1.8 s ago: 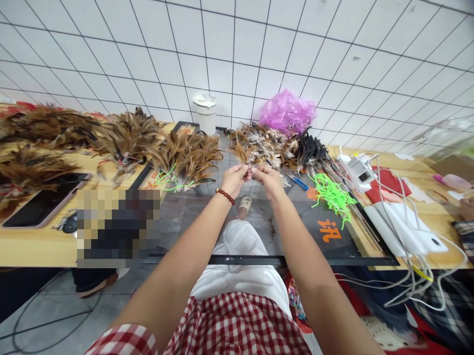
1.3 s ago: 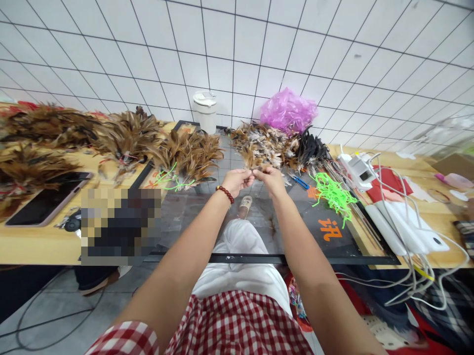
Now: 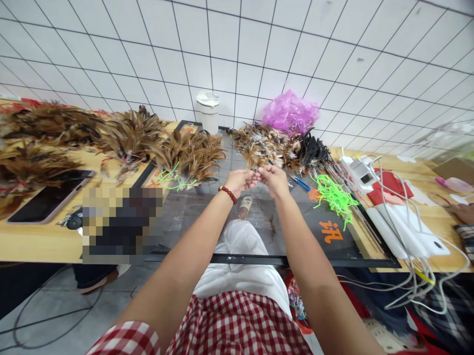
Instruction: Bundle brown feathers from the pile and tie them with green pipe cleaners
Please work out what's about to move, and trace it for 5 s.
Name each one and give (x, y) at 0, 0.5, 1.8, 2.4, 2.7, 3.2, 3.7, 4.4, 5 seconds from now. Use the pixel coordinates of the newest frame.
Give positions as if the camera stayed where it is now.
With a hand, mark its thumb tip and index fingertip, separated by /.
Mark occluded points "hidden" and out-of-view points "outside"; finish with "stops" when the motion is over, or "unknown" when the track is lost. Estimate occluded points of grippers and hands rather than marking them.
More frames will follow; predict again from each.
small bunch of brown feathers: (254, 166) (243, 161) (240, 158) (241, 158) (250, 161) (253, 161) (260, 166) (268, 167) (250, 172)
left hand: (255, 173)/(256, 175) (246, 168)/(248, 170) (244, 166)/(246, 166) (242, 165)/(245, 165) (252, 168)/(251, 171) (254, 168)/(253, 171) (258, 180)/(255, 175) (259, 166)/(260, 169) (243, 159)/(245, 163)
right hand: (257, 167)/(260, 170) (261, 178)/(260, 177) (259, 180)/(256, 173) (257, 167)/(257, 172) (253, 167)/(254, 170) (257, 166)/(258, 166) (256, 175)/(255, 177) (260, 164)/(257, 160) (257, 167)/(254, 171)

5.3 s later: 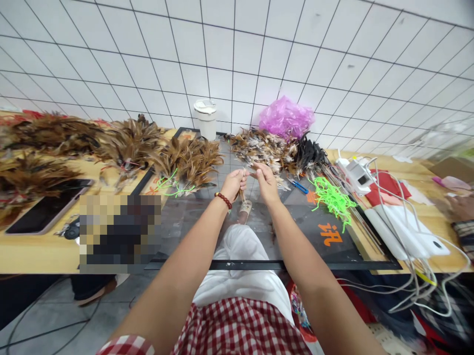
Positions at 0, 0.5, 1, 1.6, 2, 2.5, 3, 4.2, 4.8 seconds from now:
small bunch of brown feathers: (244, 183) (245, 186) (245, 186) (238, 180) (250, 178) (245, 182) (247, 184) (235, 180) (234, 179)
left hand: (248, 169)/(249, 175) (251, 174)/(248, 181) (250, 175)/(249, 181) (244, 172)/(246, 170) (253, 170)/(258, 168) (252, 172)/(254, 178) (255, 172)/(255, 180) (237, 161)/(237, 167) (234, 161)/(234, 166)
right hand: (257, 170)/(251, 166) (251, 177)/(244, 169) (251, 176)/(246, 170) (283, 161)/(280, 163) (255, 173)/(253, 174) (261, 168)/(257, 169) (271, 163)/(269, 169) (280, 187)/(274, 182) (238, 205)/(245, 184)

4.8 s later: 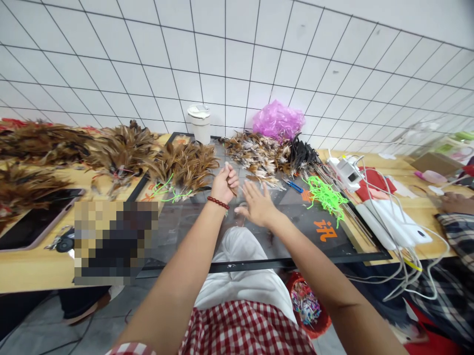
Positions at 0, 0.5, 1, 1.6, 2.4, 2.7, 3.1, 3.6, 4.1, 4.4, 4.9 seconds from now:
small bunch of brown feathers: (231, 182) (228, 184) (234, 187) (228, 182) (235, 188) (236, 189) (239, 189) (241, 191) (249, 192) (249, 195) (247, 203)
left hand: (230, 165)/(230, 170) (229, 170)/(228, 172) (236, 172)/(235, 175) (227, 168)/(226, 170) (236, 172)/(236, 176) (241, 172)/(239, 177) (244, 173)/(242, 179) (247, 173)/(245, 180) (256, 181)/(254, 188) (254, 183)/(255, 189) (254, 179)/(254, 186)
right hand: (235, 208)/(241, 187) (248, 216)/(256, 193) (269, 218)/(277, 195) (253, 220)/(263, 195) (306, 182)/(302, 179) (288, 172)/(298, 158) (273, 184)/(271, 184) (272, 180)/(270, 174) (261, 185)/(258, 181) (261, 189)/(256, 181) (260, 184)/(261, 189)

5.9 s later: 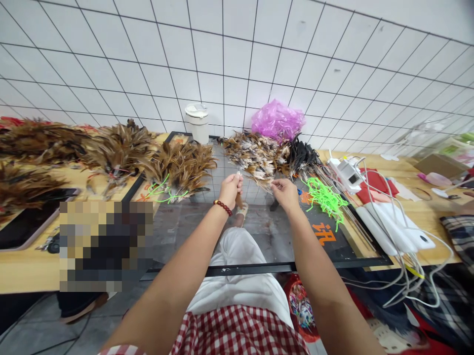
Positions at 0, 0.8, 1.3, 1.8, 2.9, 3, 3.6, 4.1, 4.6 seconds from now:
small bunch of brown feathers: (238, 192) (241, 194) (246, 203) (246, 203) (241, 200) (242, 200) (244, 202) (243, 199) (241, 198)
left hand: (242, 173)/(242, 180) (247, 177)/(247, 184) (257, 186)/(256, 193) (258, 185)/(255, 192) (251, 179)/(248, 187) stops
right hand: (270, 184)/(270, 185) (259, 194)/(259, 198) (258, 188)/(256, 190) (258, 186)/(257, 189) (257, 200)/(255, 201) (258, 198)/(256, 197) (333, 245)/(325, 240) (256, 178)/(257, 182) (262, 181)/(264, 189)

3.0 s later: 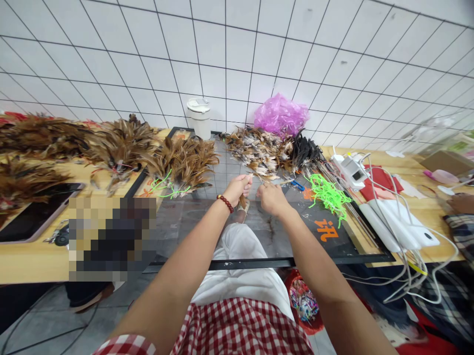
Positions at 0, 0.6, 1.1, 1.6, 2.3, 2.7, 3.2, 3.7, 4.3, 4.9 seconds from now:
small bunch of brown feathers: (244, 196) (245, 198) (244, 195) (243, 194) (243, 195) (254, 198) (256, 202) stops
blue-handled snips: (296, 184) (296, 184) (296, 184) (296, 184) (303, 176) (278, 184) (276, 188) stops
left hand: (253, 175)/(249, 183) (255, 177)/(252, 185) (256, 177)/(253, 185) (253, 175)/(250, 184) (253, 173)/(250, 183) (261, 182)/(255, 185) (265, 185)/(260, 190) (265, 190)/(262, 192) (261, 189)/(253, 188) (264, 196)/(256, 194)
right hand: (259, 194)/(258, 194) (335, 241)/(327, 235) (258, 174)/(259, 178) (263, 177)/(266, 185) (307, 179)/(308, 176) (280, 190)/(276, 186) (276, 193)/(274, 188) (275, 195)/(274, 194) stops

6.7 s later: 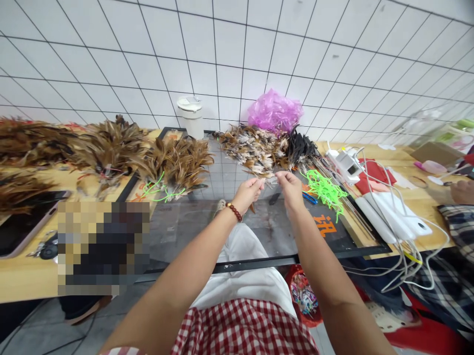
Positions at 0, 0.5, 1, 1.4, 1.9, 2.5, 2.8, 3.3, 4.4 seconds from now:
small bunch of brown feathers: (253, 197) (244, 193) (250, 196) (249, 193) (251, 195) stops
left hand: (265, 179)/(261, 190) (249, 171)/(248, 180) (255, 177)/(253, 184) (249, 176)/(248, 181) (255, 175)/(253, 183) (262, 179)/(260, 188) stops
right hand: (277, 172)/(275, 176) (287, 178)/(286, 176) (270, 176)/(266, 176) (262, 180)/(261, 170) (260, 180)/(259, 185) (263, 177)/(261, 174) (260, 181)/(252, 174) (262, 180)/(258, 169) (263, 181)/(255, 172)

